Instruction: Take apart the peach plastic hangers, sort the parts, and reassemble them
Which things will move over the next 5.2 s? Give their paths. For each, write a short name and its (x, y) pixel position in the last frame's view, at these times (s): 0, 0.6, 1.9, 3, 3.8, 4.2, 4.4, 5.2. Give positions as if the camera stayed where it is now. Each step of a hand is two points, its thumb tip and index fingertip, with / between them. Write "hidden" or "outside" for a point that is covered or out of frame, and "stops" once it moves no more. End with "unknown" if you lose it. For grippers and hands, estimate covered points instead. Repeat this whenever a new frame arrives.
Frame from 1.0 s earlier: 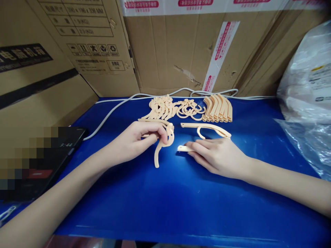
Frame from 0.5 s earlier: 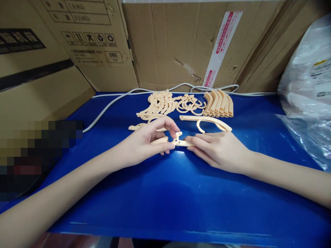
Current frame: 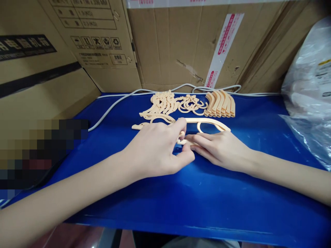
peach folding hanger with hook: (207, 131) (210, 127) (212, 125) (207, 131) (203, 126) (196, 126) (195, 128) (193, 127)
small curved peach hanger clip: (180, 138) hidden (175, 137) hidden (171, 142) (167, 141) (168, 147) (177, 132)
left hand: (183, 143)/(182, 139) (184, 128)/(167, 142) (185, 143)/(170, 145) (180, 142)/(170, 144) (178, 143)/(171, 145) (173, 142)/(167, 144) (165, 148)/(166, 150) (169, 134)/(176, 128)
right hand: (192, 147)/(187, 142) (194, 142)/(191, 139) (194, 144)/(189, 138) (193, 146)/(186, 143) (196, 140)/(192, 135) (202, 120)/(194, 124) (201, 122)/(192, 124) (202, 122)/(195, 122)

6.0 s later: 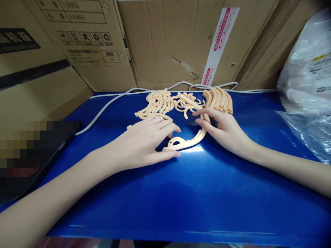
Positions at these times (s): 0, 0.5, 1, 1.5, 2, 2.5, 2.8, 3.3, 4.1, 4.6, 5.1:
peach folding hanger with hook: (194, 126) (190, 126) (186, 138) (193, 156) (191, 160) (173, 156) (172, 153) stops
small curved peach hanger clip: (177, 140) (177, 138) (177, 144) (183, 161) (181, 152) (179, 146) (180, 142) (181, 144) (181, 143) stops
small curved peach hanger clip: hidden hidden hidden hidden hidden hidden hidden (158, 95) (152, 97) (154, 95) (181, 101)
left hand: (179, 152)/(178, 136) (173, 145)/(177, 137) (173, 151)/(179, 142) (176, 166)/(179, 165) (180, 144)/(171, 144) (172, 147)/(170, 148) (167, 142)/(169, 145) (172, 142)/(170, 144) (172, 142)/(169, 144) (169, 138)/(170, 140) (149, 106)/(141, 108)
right hand: (198, 120)/(193, 118) (198, 123)/(194, 126) (195, 135)/(189, 133) (190, 143)/(191, 144) (191, 149)/(205, 157) (196, 152)/(197, 155) (197, 158)/(199, 160) (166, 99)/(164, 95) (156, 103)/(154, 104) (155, 95)/(157, 96) (180, 107)/(179, 108)

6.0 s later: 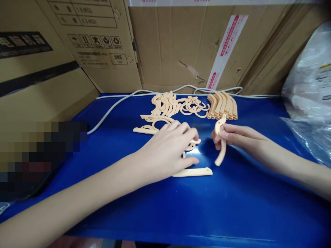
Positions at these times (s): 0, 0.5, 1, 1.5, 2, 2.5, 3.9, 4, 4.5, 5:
peach folding hanger with hook: (181, 158) (179, 154) (180, 152) (183, 146) (183, 146) (182, 147) (184, 146) (183, 146) (184, 148) (183, 149)
small curved peach hanger clip: (221, 140) (227, 140) (220, 144) (218, 148) (222, 151) (220, 154) (220, 155) (220, 154) (221, 158) (222, 160)
left hand: (200, 157)/(196, 145) (189, 152)/(192, 144) (195, 171)/(192, 165) (201, 159)/(195, 162) (203, 158)/(202, 156) (203, 160)/(202, 155) (206, 163)/(202, 157) (207, 163)/(202, 158) (205, 165)/(202, 162) (205, 166)/(201, 162)
right hand: (218, 133)/(217, 145) (219, 146)/(228, 156) (218, 148)/(211, 147) (217, 152)/(210, 154) (216, 156)/(201, 154) (218, 158)/(203, 150) (220, 158)/(205, 150) (220, 157)/(205, 149) (221, 160)/(206, 150) (221, 162)/(207, 150)

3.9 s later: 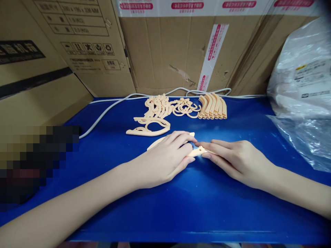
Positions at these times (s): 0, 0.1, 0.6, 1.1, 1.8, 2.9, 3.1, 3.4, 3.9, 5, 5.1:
peach folding hanger with hook: (175, 146) (175, 146) (175, 148) (175, 149) (175, 151) (176, 154) (177, 155) (179, 157) (186, 165) (185, 162) (185, 162)
small curved peach hanger clip: (208, 152) (208, 151) (209, 154) (210, 157) (213, 161) (215, 165) (215, 166) (223, 173) (257, 206) (213, 178) (210, 179)
left hand: (195, 160)/(192, 156) (195, 160)/(193, 156) (194, 162)/(192, 160) (193, 163)/(192, 160) (194, 165)/(191, 163) (196, 168)/(188, 171) (197, 169)/(190, 173) (197, 169)/(191, 172) (186, 161)/(193, 146) (187, 155)/(194, 147) (187, 155)/(194, 147)
right hand: (208, 154)/(195, 148) (208, 154)/(195, 148) (208, 157)/(196, 148) (208, 158)/(197, 148) (207, 160)/(193, 146) (206, 162)/(200, 153) (205, 165)/(198, 152) (212, 173)/(203, 157) (249, 245)/(214, 180) (223, 200)/(202, 182) (222, 201)/(200, 184)

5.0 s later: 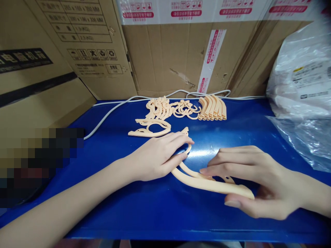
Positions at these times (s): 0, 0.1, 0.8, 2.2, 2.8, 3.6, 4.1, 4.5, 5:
peach folding hanger with hook: (185, 162) (185, 162) (184, 158) (191, 167) (194, 161) (194, 146) (158, 117) (152, 126) (152, 126)
small curved peach hanger clip: hidden hidden (189, 140) hidden (184, 151) hidden hidden hidden hidden
small curved peach hanger clip: (212, 177) (209, 178) hidden (197, 156) (181, 165) (178, 152) (145, 122) (142, 129) (142, 128)
left hand: (188, 155)/(194, 147) (187, 156)/(194, 148) (188, 164)/(195, 153) (175, 156)/(197, 152) (185, 175)/(196, 146) (185, 163)/(195, 135) (153, 131)/(157, 108) (147, 136)/(153, 116) (147, 134)/(154, 115)
right hand: (222, 198)/(202, 181) (220, 199)/(199, 183) (210, 169)/(197, 167) (210, 155)/(200, 148) (205, 180)/(194, 135) (209, 146)/(210, 153) (207, 152)/(197, 139) (206, 157)/(196, 143) (206, 157)/(196, 143)

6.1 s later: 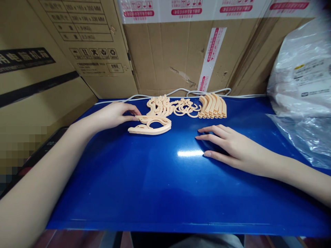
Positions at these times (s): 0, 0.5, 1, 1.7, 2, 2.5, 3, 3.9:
left hand: (140, 119)/(140, 118) (141, 119)/(141, 118) (134, 110)/(139, 113) (134, 133)/(133, 129) (135, 132)/(133, 130) (134, 131)/(133, 131) (127, 130)/(133, 125) (141, 120)/(142, 118)

